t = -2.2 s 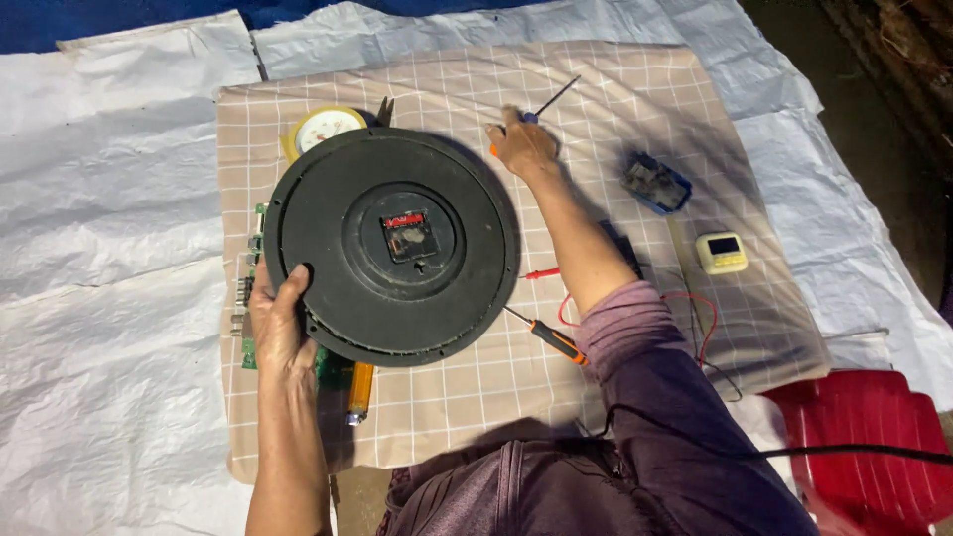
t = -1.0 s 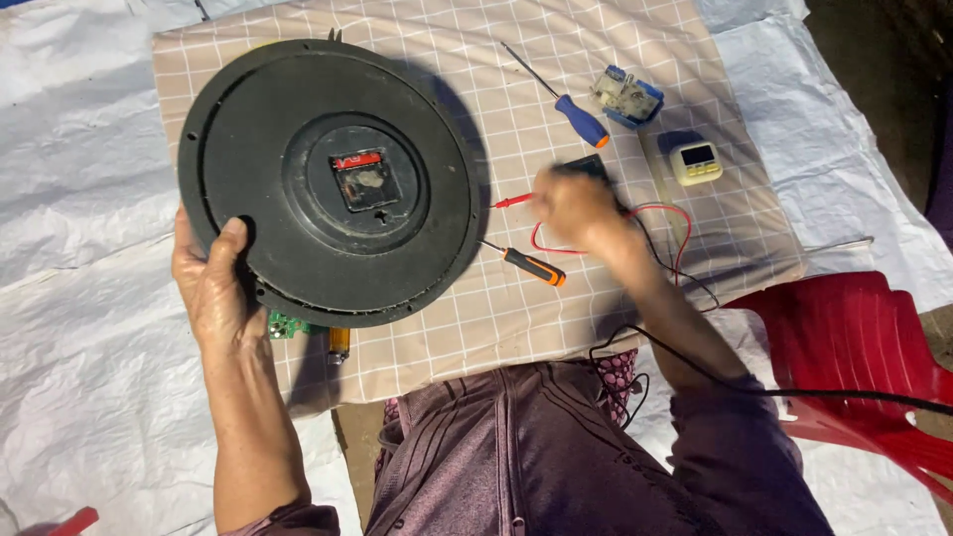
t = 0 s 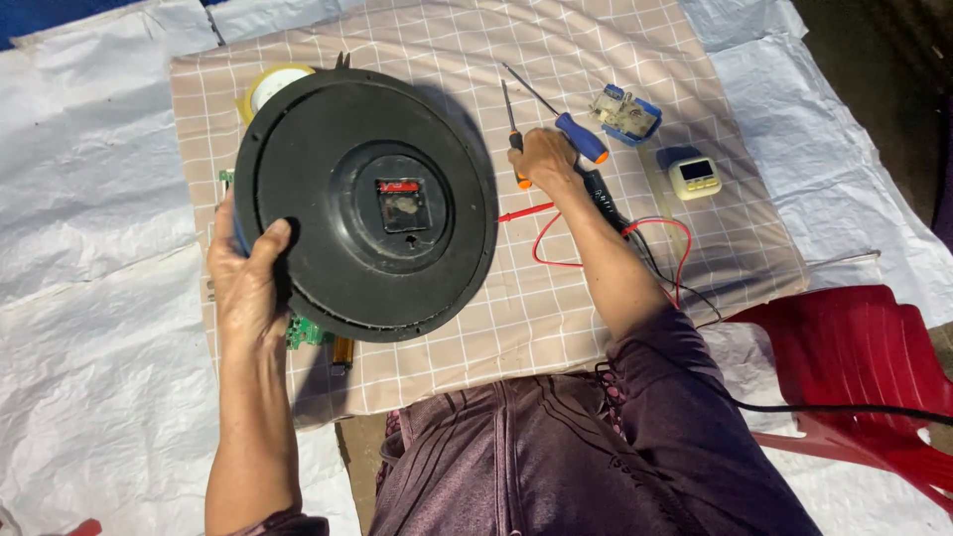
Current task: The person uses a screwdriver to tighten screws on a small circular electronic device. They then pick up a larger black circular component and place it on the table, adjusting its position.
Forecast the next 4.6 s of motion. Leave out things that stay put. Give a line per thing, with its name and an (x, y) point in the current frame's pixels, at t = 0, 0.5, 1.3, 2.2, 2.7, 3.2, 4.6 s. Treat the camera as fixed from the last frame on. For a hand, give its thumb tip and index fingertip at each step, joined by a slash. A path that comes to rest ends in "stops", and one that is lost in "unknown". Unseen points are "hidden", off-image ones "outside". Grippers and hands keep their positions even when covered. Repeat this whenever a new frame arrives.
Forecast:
round black wall clock with blue rim: (366, 205) (375, 198) (368, 208) (377, 201) (390, 201) (420, 217) (480, 302)
left hand: (290, 217)/(249, 177) (307, 207)/(269, 164) (303, 217)/(261, 173) (320, 227)/(266, 169) (335, 240)/(293, 176) (300, 256)/(278, 229) (388, 317)/(384, 302)
right hand: (512, 154)/(527, 157) (502, 176)/(497, 171) (480, 266)/(476, 252) (532, 225)/(526, 218) (514, 145)/(518, 127) (563, 170)/(547, 148) (589, 267)/(582, 246)

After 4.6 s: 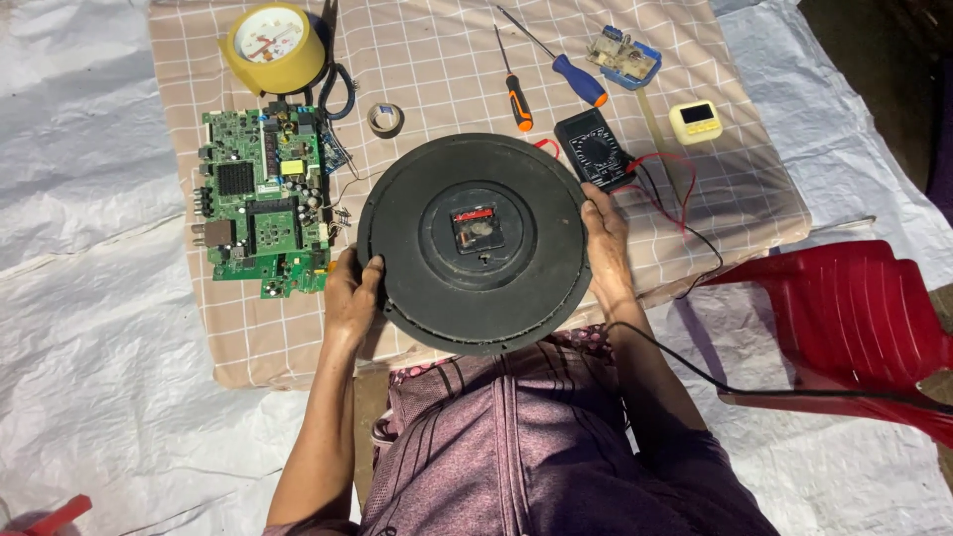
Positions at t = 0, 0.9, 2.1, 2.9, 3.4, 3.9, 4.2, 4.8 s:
round black wall clock with blue rim: (475, 243) (469, 223) stops
left hand: (380, 257)/(376, 245) (375, 243)/(354, 227) (370, 251)/(358, 227) (363, 254)/(364, 225) (365, 251)/(364, 224) (363, 245)/(362, 220) stops
right hand: (586, 204)/(579, 184) (575, 193)/(575, 173) (586, 238)/(583, 219) (589, 238)/(586, 221) (596, 243)/(590, 221) (597, 256)/(591, 230) (582, 284)/(594, 236) (575, 287)/(598, 241)

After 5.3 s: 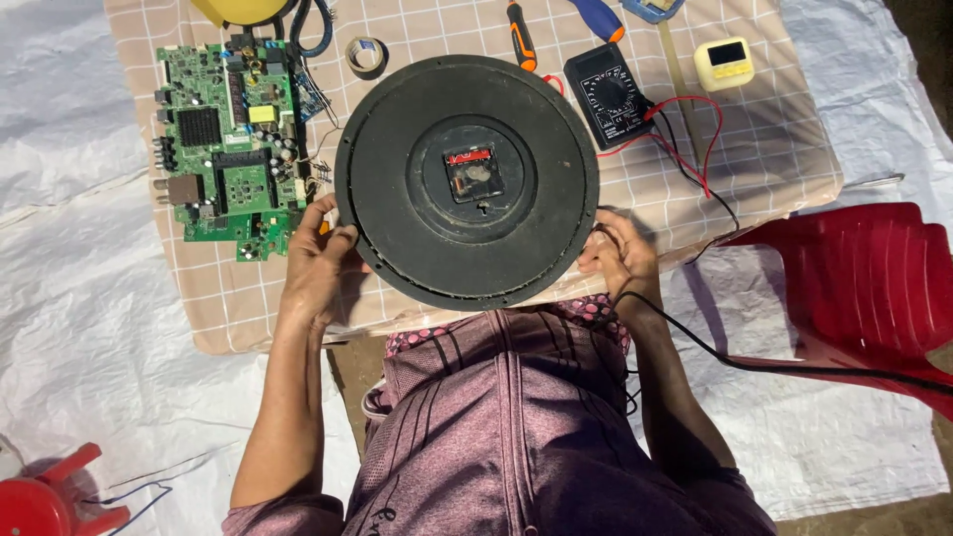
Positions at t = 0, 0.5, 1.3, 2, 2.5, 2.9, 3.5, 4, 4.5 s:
left hand: (346, 232)/(345, 203) (353, 185)/(359, 179) (350, 260)/(343, 251) (363, 265)/(359, 269) (360, 265)/(357, 259) (367, 270)/(364, 259) (368, 287)/(371, 293) (355, 169)/(347, 156) (363, 157)/(350, 156)
right hand: (600, 235)/(595, 212) (594, 229)/(600, 206) (587, 167)/(587, 143) (567, 147)/(575, 121) (594, 200)/(587, 217) (584, 211)/(581, 241) (588, 207)/(590, 230) stops

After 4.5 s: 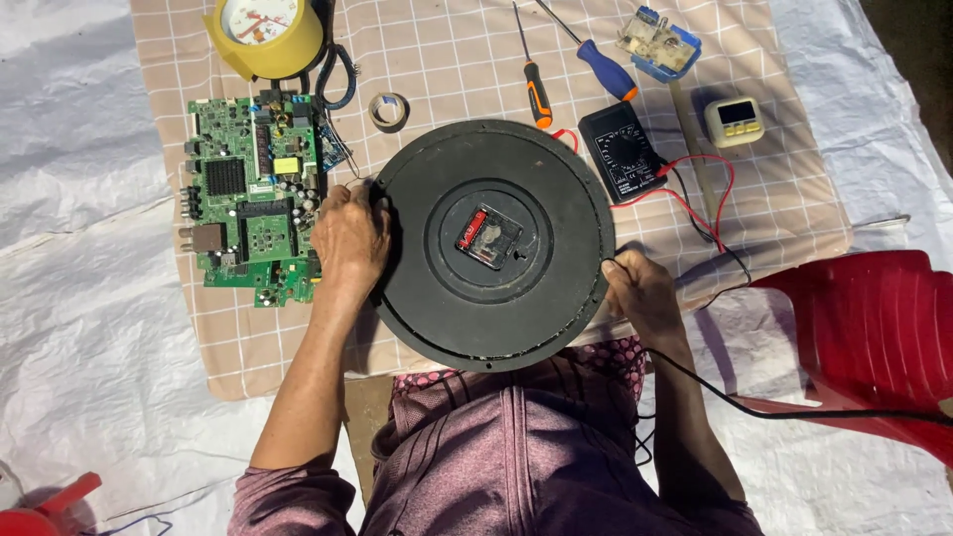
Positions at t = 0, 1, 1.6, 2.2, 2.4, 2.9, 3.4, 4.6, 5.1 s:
left hand: (383, 209)/(370, 207) (531, 393)/(540, 310) (525, 368)/(537, 325) (527, 370)/(534, 329) (524, 368)/(537, 323) (514, 375)/(538, 322) (513, 377)/(536, 327) (520, 374)/(535, 323) (501, 381)/(521, 330)
right hand: (606, 264)/(608, 288) (615, 268)/(609, 269) (643, 251)/(629, 261) (608, 212)/(607, 219) (606, 217)/(605, 224) (605, 228)/(604, 244) (609, 225)/(606, 242) (606, 211)/(595, 199) (596, 207)/(590, 201)

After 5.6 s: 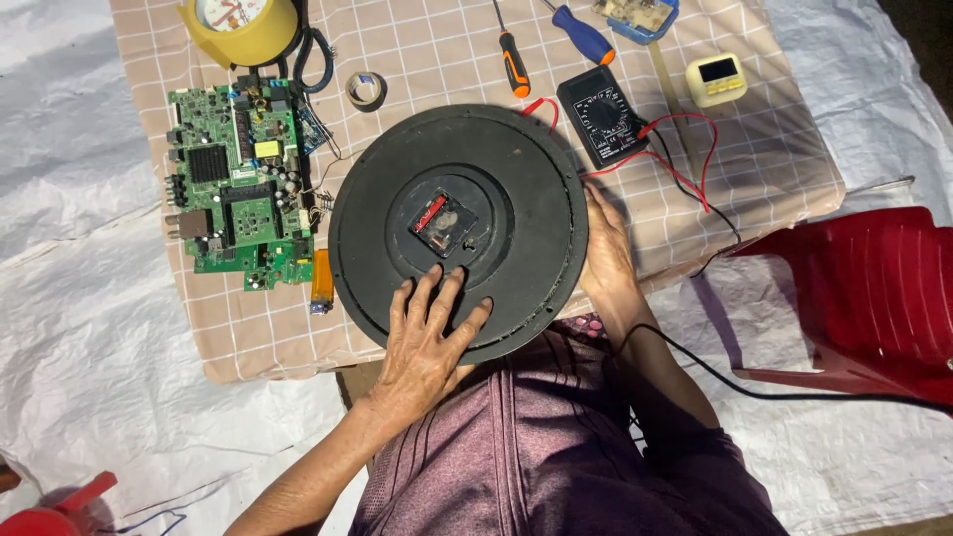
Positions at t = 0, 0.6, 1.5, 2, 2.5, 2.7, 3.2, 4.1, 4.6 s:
round black wall clock with blue rim: (459, 234) (449, 223) (431, 199) (427, 188) (428, 190) (428, 191) (458, 200) (442, 200) (441, 204)
left hand: (484, 357)/(490, 306) (455, 339)/(466, 303) (423, 314)/(318, 275) (371, 298)/(310, 273) (350, 292)/(319, 262) (343, 293)/(321, 260) (329, 256)/(333, 230) (298, 206)/(319, 190) (290, 215)/(313, 195)
right hand: (587, 190)/(583, 182) (592, 193)/(589, 165) (558, 197)/(556, 182) (554, 172)/(558, 156) (461, 76)/(480, 80) (461, 77)/(488, 93) (545, 112)/(564, 116) (487, 231)/(496, 173) (431, 309)/(395, 289)

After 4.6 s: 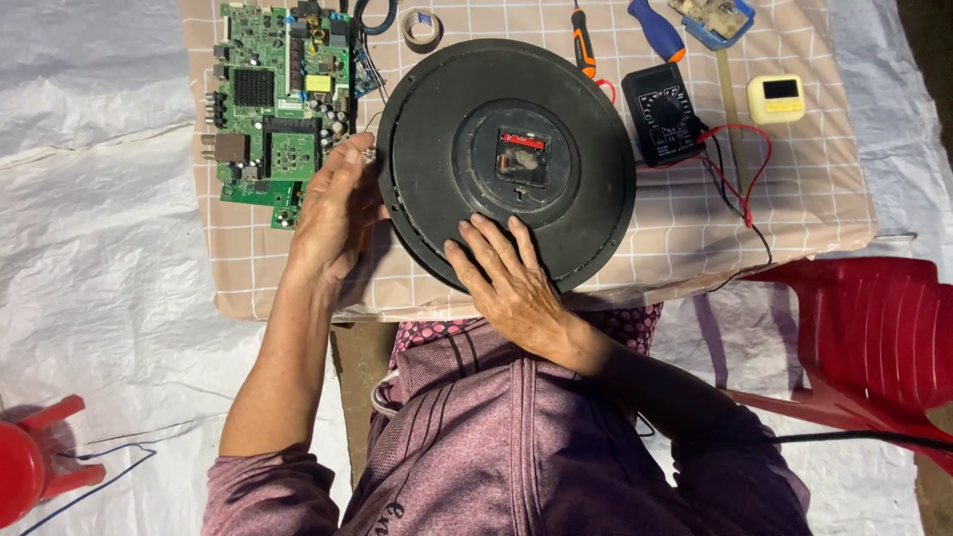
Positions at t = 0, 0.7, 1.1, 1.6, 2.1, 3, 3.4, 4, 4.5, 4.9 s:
round black wall clock with blue rim: (506, 168) (510, 165) (515, 166) (517, 164) (512, 163) (504, 167) (504, 173) (497, 174) (495, 177) (489, 183)
left hand: (354, 151)/(374, 136) (425, 263)/(415, 242) (460, 234)/(439, 227) (435, 252)/(399, 219) (409, 248)/(351, 207) (429, 248)/(427, 245) (440, 223)/(424, 213) (413, 225)/(399, 204) (410, 221)/(399, 198) (402, 236)/(387, 214)
right hand: (473, 275)/(444, 247) (481, 267)/(460, 237) (480, 265)/(458, 238) (483, 258)/(465, 225) (481, 246)/(463, 210) (591, 192)/(599, 169) (625, 165)/(627, 160) (643, 146)/(641, 145) (621, 96)/(610, 93) (639, 83)/(628, 73)

